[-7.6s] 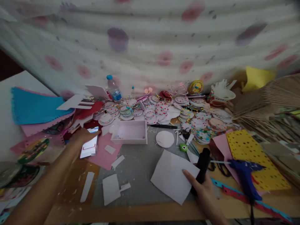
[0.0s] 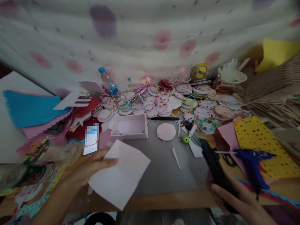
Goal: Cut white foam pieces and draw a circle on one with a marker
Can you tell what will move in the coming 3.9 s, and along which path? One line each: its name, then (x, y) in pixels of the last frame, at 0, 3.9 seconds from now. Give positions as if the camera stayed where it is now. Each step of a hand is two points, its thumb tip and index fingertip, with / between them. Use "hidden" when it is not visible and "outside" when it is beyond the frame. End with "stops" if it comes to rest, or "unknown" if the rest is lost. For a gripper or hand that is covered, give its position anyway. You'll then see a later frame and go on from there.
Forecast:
white foam sheet: (120, 174) (138, 181)
black utility knife: (217, 174) (190, 172)
left hand: (119, 158)/(118, 158) (142, 167)/(138, 174)
right hand: (204, 180)/(202, 181) (196, 182)/(192, 170)

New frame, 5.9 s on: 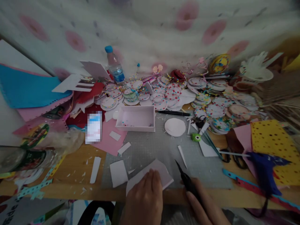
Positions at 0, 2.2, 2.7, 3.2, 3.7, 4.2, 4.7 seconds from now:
white foam sheet: (150, 179) (135, 164) (146, 171) (152, 167) (157, 198) (150, 201) (149, 204)
black utility knife: (188, 183) (194, 177) (204, 183) (203, 175) (181, 199) (172, 188) (172, 159)
left hand: (148, 187)/(157, 173) (136, 156)/(138, 159) (152, 156)/(153, 149) (161, 192)/(154, 148) outside/(148, 159) outside/(144, 163) outside/(146, 172)
right hand: (188, 201)/(181, 181) (191, 184)/(190, 173) (200, 181)/(195, 172) (198, 181)/(194, 167) (188, 208)/(180, 189) (175, 196)/(171, 179) (176, 164)/(174, 155)

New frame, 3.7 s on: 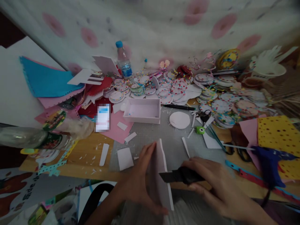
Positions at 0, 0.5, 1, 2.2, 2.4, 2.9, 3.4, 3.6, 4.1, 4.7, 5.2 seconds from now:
white foam sheet: (160, 176) (154, 177) (153, 180) (167, 188) (167, 185) (168, 180) (178, 154) (176, 157) (175, 156) (161, 162) (160, 162)
black utility knife: (183, 176) (174, 168) (175, 146) (191, 146) (189, 163) (196, 152) (213, 160) (210, 163) (208, 160) (185, 149) (185, 174)
left hand: (164, 219)/(153, 143) (159, 221)/(149, 147) outside/(150, 156) outside/(160, 155) outside/(158, 152) (172, 216)/(159, 147) (112, 118)/(97, 112) (111, 115)/(96, 111) (111, 112)/(93, 109) (168, 194)/(151, 134) unknown
right hand: (188, 182)/(182, 168) (177, 173)/(173, 162) (179, 150)/(177, 143) (192, 152)/(189, 143) (192, 168)/(187, 156) (189, 152)/(183, 151) (196, 155)/(197, 154) (195, 157)/(195, 156) (193, 156)/(195, 155) (180, 147)/(169, 147) (189, 183)/(181, 167)

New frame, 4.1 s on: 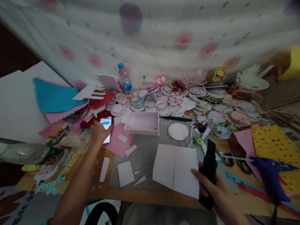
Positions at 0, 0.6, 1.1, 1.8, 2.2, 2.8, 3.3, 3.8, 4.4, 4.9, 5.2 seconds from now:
white foam sheet: (176, 169) (162, 177) (161, 177) (160, 177) (161, 184) (165, 196) (162, 186) (165, 196) (158, 172) (145, 165) (153, 164)
black utility knife: (208, 174) (185, 163) (186, 189) (186, 190) (191, 169) (185, 165) (184, 186) (184, 175) (179, 166) (191, 163) (192, 179)
left hand: (113, 125)/(96, 122) (170, 213)/(151, 148) unknown
right hand: (193, 169)/(196, 168) (180, 161)/(169, 161) (189, 199)/(181, 181) (190, 203)/(182, 184) (189, 176)/(184, 166) (185, 175)/(182, 165) (187, 193)/(181, 177) (185, 183)/(180, 171) (171, 168)/(172, 166) (181, 159)/(179, 155) (185, 176)/(181, 169)

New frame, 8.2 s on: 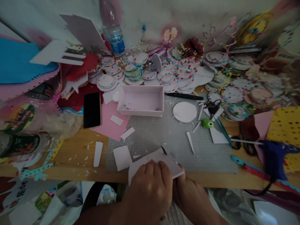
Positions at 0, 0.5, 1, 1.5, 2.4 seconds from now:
white foam sheet: (156, 166) (156, 166) (141, 147) (144, 165) (130, 153)
black utility knife: (177, 166) (172, 166) (185, 167) (189, 177) (188, 148)
left hand: (160, 174)/(163, 165) (161, 175)/(163, 165) (153, 134)/(146, 136) (156, 149)/(151, 150) (126, 141)/(124, 135)
right hand: (179, 181)/(173, 168) (176, 180)/(168, 177) (180, 167)/(175, 160) (191, 182)/(181, 173) (186, 154)/(194, 150)

